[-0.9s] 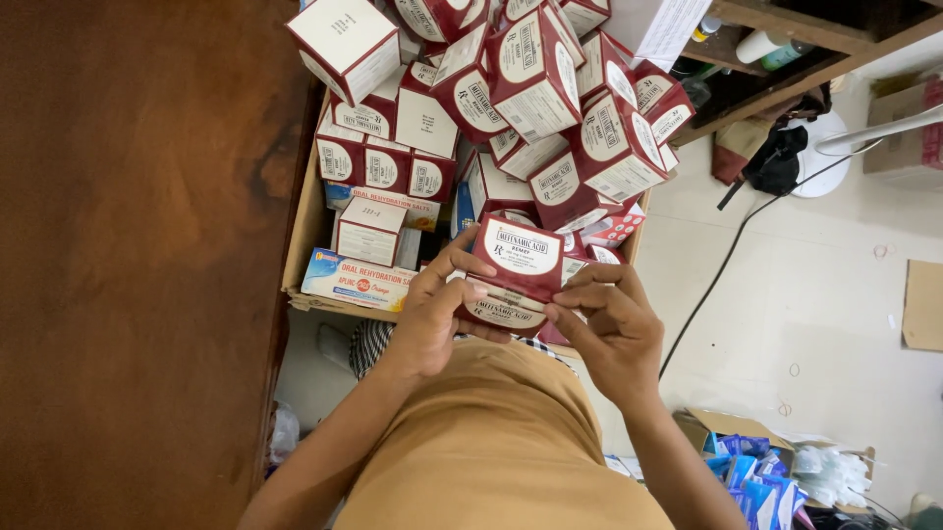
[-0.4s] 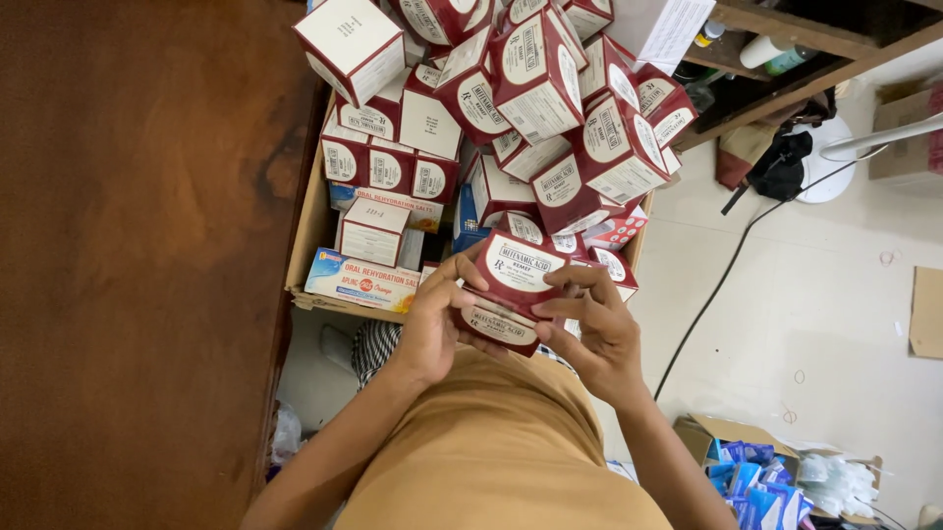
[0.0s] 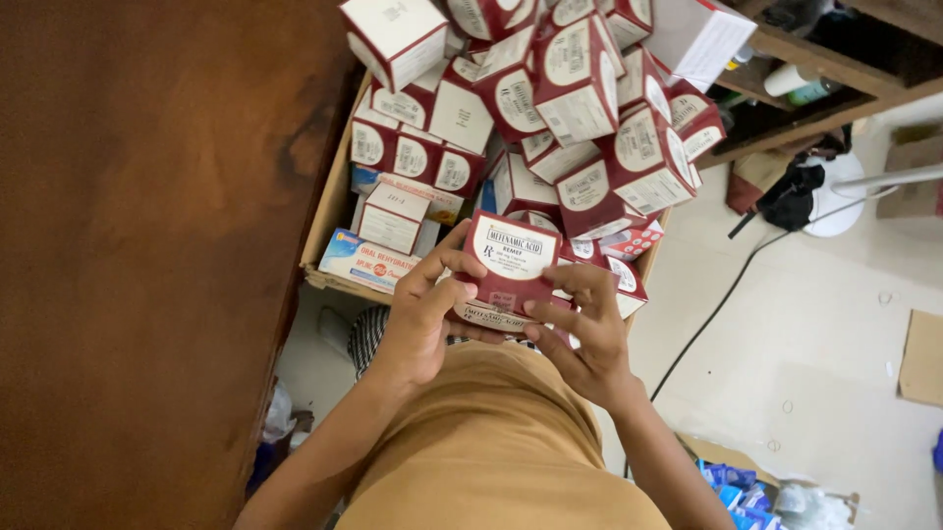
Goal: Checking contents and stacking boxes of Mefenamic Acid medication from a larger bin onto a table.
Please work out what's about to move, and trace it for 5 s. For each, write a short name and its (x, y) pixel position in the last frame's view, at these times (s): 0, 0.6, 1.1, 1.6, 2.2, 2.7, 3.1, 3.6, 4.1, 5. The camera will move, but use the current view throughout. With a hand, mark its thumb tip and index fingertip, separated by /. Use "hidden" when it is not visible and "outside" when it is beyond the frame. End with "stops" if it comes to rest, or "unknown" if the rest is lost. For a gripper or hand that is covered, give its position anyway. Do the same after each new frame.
maroon and white Mefenamic Acid box: (508, 271) (360, 316) outside outside outside outside outside outside hidden hidden
maroon and white Mefenamic Acid box: (395, 35) (395, 35) (395, 35) (395, 35) (395, 35) (395, 35) (395, 35) (395, 35) (395, 35) (362, 218)
left hand: (470, 285)/(479, 278) (321, 300)/(360, 254) outside outside outside outside outside outside (296, 201)/(271, 162) (351, 248)/(342, 183)
right hand: (524, 331)/(528, 309) (453, 266)/(428, 228) (53, 332)/(29, 276) outside outside outside outside outside (350, 248)/(351, 232) (412, 292)/(433, 237)

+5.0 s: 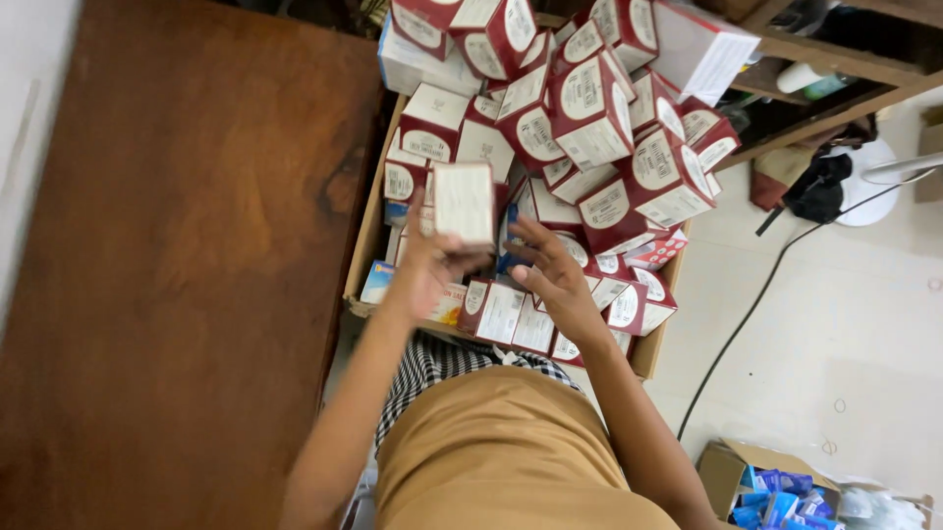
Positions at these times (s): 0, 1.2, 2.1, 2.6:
maroon and white Mefenamic Acid box: (463, 209) (485, 413) (345, 369) (365, 345)
left hand: (453, 242)/(421, 191) (483, 413)/(456, 320) (362, 299)/(429, 256) (367, 302)/(434, 265)
right hand: (517, 272)/(522, 220) (608, 338)/(530, 288) (504, 376)/(502, 343) (500, 384)/(513, 362)

